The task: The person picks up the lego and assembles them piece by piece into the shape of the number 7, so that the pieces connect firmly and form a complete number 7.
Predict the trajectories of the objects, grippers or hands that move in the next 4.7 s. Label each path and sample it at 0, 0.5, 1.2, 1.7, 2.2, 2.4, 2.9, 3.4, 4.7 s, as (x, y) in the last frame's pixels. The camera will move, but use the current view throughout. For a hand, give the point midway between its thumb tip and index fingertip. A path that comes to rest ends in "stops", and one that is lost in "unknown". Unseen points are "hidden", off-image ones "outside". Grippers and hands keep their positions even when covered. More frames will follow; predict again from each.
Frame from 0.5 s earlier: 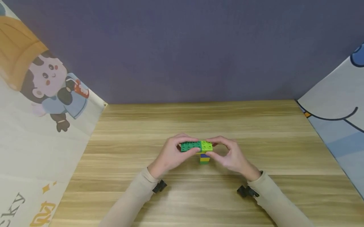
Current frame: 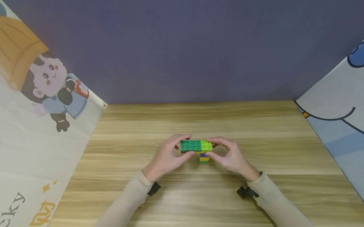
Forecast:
small lime green lego brick: (206, 146) (206, 146) (206, 146) (206, 144) (206, 136) (206, 132) (205, 130) stops
multicolored 7-shaped lego assembly: (199, 151) (199, 151) (199, 151) (199, 150) (201, 144) (202, 142) (202, 140) stops
left hand: (195, 146) (189, 152) (188, 152) (188, 150) (187, 140) (187, 136) (188, 133) stops

